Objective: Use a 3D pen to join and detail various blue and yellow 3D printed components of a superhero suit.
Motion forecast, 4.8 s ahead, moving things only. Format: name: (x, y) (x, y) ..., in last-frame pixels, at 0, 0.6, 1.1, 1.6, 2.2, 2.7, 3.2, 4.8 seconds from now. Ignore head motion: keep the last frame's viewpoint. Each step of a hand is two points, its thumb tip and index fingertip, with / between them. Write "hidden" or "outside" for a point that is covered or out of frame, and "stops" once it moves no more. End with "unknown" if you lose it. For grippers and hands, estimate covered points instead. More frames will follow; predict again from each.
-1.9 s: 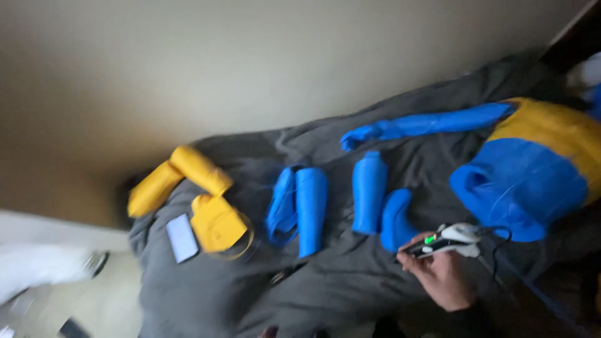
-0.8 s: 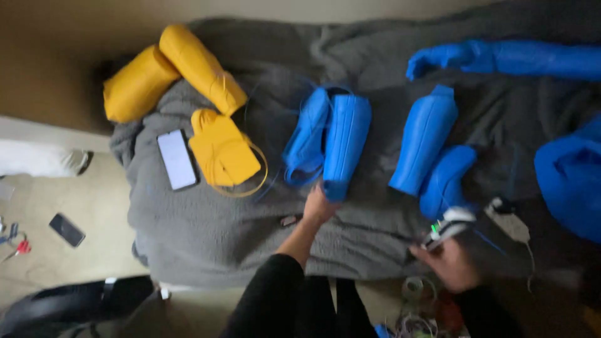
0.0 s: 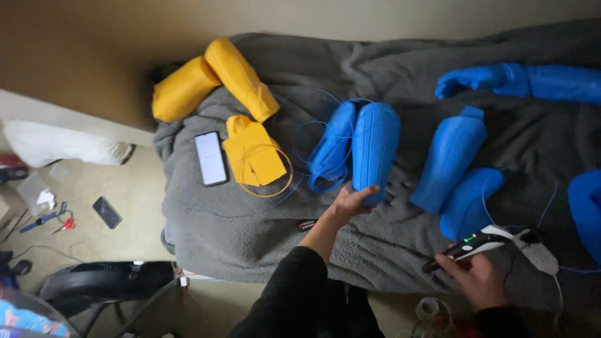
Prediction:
white and black 3D pen: (467, 247) (472, 242) (504, 264) (518, 292) (524, 300) (526, 303) (483, 287) hidden
blue shin piece with flat ends: (375, 150) (376, 190) (374, 213) (363, 252) (362, 260) (390, 296) (417, 273) hidden
blue shin piece with peg: (451, 160) (451, 160) (451, 160) (451, 160) (451, 160) (451, 160) (451, 160) (416, 172)
left hand: (376, 190)/(368, 183) (369, 240)/(363, 218) (365, 263)/(360, 244) (353, 302)/(349, 276) (347, 306)/(329, 273) (384, 295)/(371, 256) (435, 294)/(426, 241) (390, 213)/(394, 205)
right hand: (442, 260)/(446, 255) (444, 258)/(447, 249) (467, 273)/(472, 265) (479, 296)/(485, 288) (486, 303)/(490, 292) (486, 305)/(492, 292) (441, 306)/(444, 274) unknown

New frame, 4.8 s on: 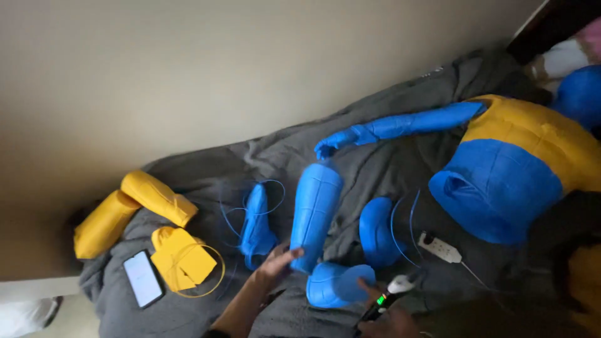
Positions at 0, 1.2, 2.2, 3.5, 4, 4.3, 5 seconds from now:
white and black 3D pen: hidden (366, 293) (389, 254) (355, 214) (367, 214) (354, 220) (335, 236)
blue shin piece with flat ends: hidden hidden (345, 270) (298, 190) stops
blue shin piece with peg: (315, 214) (285, 304) (257, 242) (329, 202) (333, 210) (305, 208) (303, 206)
left hand: (303, 250)/(312, 245) (324, 300)/(313, 277) (285, 292)/(274, 264) (322, 243)/(298, 209) (302, 224)/(302, 208) (308, 211)/(308, 207) (299, 201)/(293, 206)

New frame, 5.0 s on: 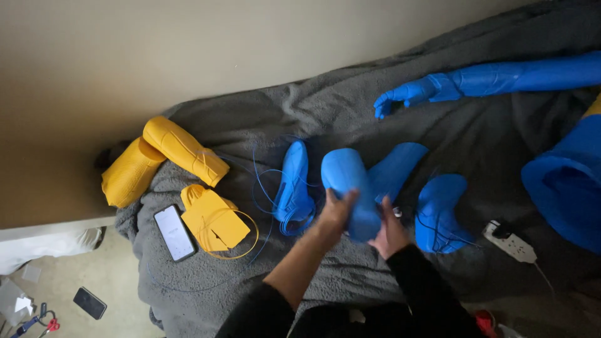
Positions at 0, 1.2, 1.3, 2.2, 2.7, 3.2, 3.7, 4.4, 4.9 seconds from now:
blue shin piece with peg: (351, 192) (404, 191) (407, 191) (413, 185) (576, 106) outside outside (454, 39) (349, 153)
blue printed foot piece: (294, 186) (286, 191) (285, 191) (302, 194) (304, 228) (299, 234) (322, 254) (361, 287) (409, 314)
left hand: (348, 190)/(339, 190) (263, 205)/(298, 207) (263, 205)/(296, 205) (300, 229)/(318, 207) (360, 261)/(358, 243) (383, 272)/(380, 235) unknown
right hand: (383, 208)/(375, 210) (435, 198)/(393, 195) (437, 197)/(397, 190) (411, 199)/(395, 189) (438, 203)/(485, 158) (426, 239)/(471, 146) (398, 226)/(415, 135) (381, 224)/(386, 159) (375, 262)/(411, 179)

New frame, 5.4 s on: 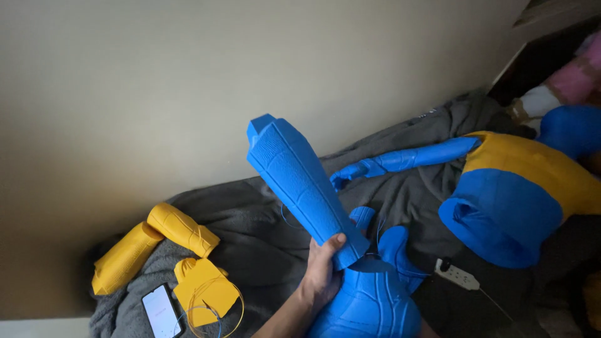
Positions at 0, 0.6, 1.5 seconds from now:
blue shin piece with peg: (305, 188) (300, 80) (313, 78)
blue printed foot piece: (368, 305) (347, 236) (342, 246)
left hand: (341, 234)/(344, 219) (336, 165)/(348, 143) (348, 172)/(362, 143)
right hand: (413, 331)/(402, 288) (393, 229)/(375, 210) (392, 233)/(368, 216)

